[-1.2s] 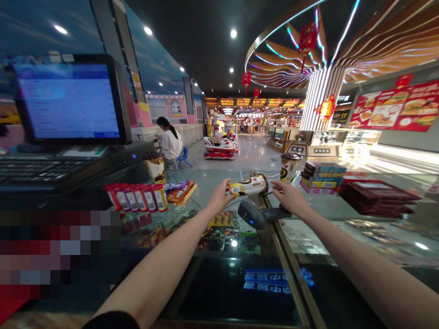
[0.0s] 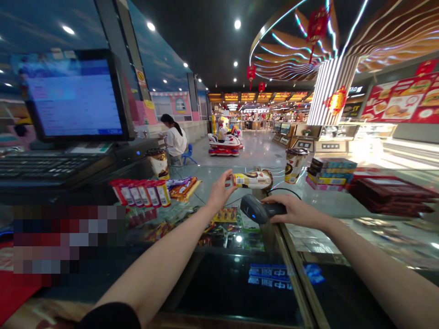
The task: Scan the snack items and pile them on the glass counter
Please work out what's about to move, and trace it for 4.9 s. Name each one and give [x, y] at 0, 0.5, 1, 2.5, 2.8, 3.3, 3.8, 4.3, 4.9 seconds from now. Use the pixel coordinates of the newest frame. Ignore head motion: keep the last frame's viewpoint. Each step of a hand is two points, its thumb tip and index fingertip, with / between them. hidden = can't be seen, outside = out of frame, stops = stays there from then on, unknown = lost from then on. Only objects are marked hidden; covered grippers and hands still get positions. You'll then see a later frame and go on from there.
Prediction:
white and brown snack cup: [252, 180] [251, 178] [250, 177] [252, 180] [252, 170] [283, 160] [290, 155] [276, 163] [277, 166]
black handheld barcode scanner: [261, 209] [264, 200] [265, 198] [262, 209] stops
left hand: [237, 188]/[233, 170] [235, 186]/[232, 169] [234, 185]/[229, 168] [237, 190]/[237, 177] [238, 185]/[237, 171] [264, 174]/[267, 158] [279, 170]/[287, 158] [279, 170]/[275, 160] [278, 178]/[269, 166]
right hand: [271, 220]/[262, 203] [274, 212]/[266, 198] [275, 211]/[268, 198] [271, 186]/[267, 181] [273, 178]/[270, 164] [305, 158]/[308, 153] unknown

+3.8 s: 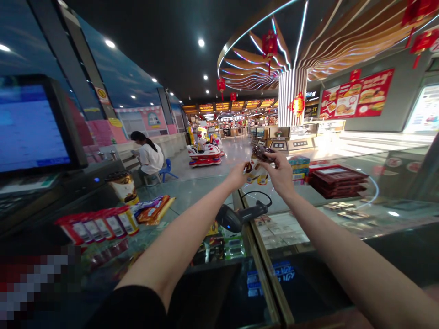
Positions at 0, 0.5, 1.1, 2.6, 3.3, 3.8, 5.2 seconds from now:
white and brown snack cup: [256, 162] [245, 170] [247, 172] [241, 172] [237, 170] [237, 175] [242, 168]
left hand: [249, 177]/[254, 165] [250, 177]/[245, 167] [250, 184]/[242, 173] [233, 186]/[245, 176] [241, 179]/[240, 172] [240, 177]/[236, 180] [244, 184]/[239, 173]

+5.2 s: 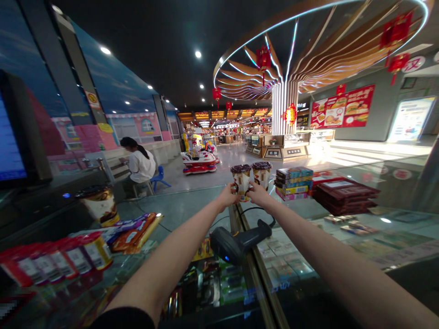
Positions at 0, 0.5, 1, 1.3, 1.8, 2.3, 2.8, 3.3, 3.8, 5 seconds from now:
orange snack bar: [133, 235] [133, 235] [133, 235] [133, 235] [133, 235] [133, 235] hidden hidden hidden [177, 232]
left hand: [244, 198]/[238, 185] [245, 199]/[241, 184] [243, 201]/[239, 185] [232, 207]/[236, 196] [198, 217]/[209, 211] [168, 228]/[180, 220] [157, 238]/[170, 226] [158, 241]/[162, 224] [158, 247]/[159, 223] [171, 247]/[172, 230]

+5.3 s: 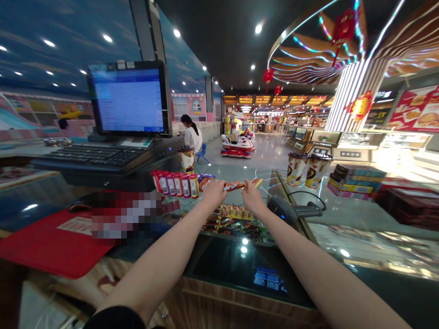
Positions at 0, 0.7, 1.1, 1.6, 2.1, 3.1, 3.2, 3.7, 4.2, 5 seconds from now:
black handheld barcode scanner: [289, 211] [289, 211] [289, 211] [289, 211] [289, 211] [289, 211] [289, 211] [289, 206] [285, 201] [285, 203]
orange snack bar: [235, 186] [236, 177] [245, 172] [270, 171] [277, 175] [273, 183] [272, 182] [266, 183] stops
left hand: [225, 190]/[226, 185] [229, 175]/[231, 168] [237, 177]/[240, 170] [254, 174]/[259, 169] [263, 176]/[261, 174] [262, 180]/[257, 181] [260, 180]/[255, 180] [255, 181]/[252, 181] stops

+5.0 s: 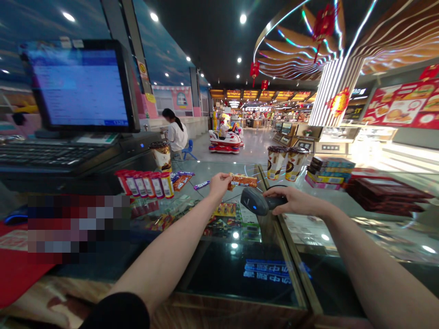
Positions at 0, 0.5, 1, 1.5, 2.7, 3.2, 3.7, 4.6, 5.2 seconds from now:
orange snack bar: [243, 180] [243, 180] [243, 180] [242, 181] [244, 181] [249, 175] [268, 164] [335, 192] [328, 190]
left hand: [234, 176]/[231, 178] [233, 177]/[231, 177] [235, 176]/[230, 178] [233, 177]/[230, 177] [232, 177]/[230, 178] [236, 173]/[233, 174] [257, 160]/[253, 159] [338, 199]/[333, 191] [324, 201]/[317, 187]
right hand: [273, 213]/[262, 199] [273, 213]/[262, 200] [276, 212]/[265, 198] [276, 212]/[266, 198] [266, 191]/[258, 183] [264, 185]/[257, 172] [280, 174]/[274, 162] [346, 203]/[333, 193] [341, 199]/[329, 192]

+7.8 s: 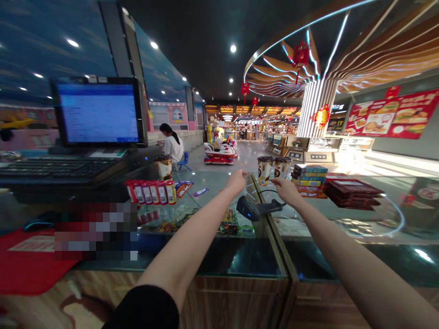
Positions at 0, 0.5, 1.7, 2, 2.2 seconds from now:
orange snack bar: [230, 186] [231, 187] [234, 191] stops
left hand: [242, 178]/[247, 176] [225, 186]/[227, 184] [222, 198]/[230, 189] stops
right hand: [277, 185]/[269, 180] [258, 187]/[250, 185] [259, 195]/[250, 192] [257, 194]/[250, 191] [255, 194]/[249, 189]

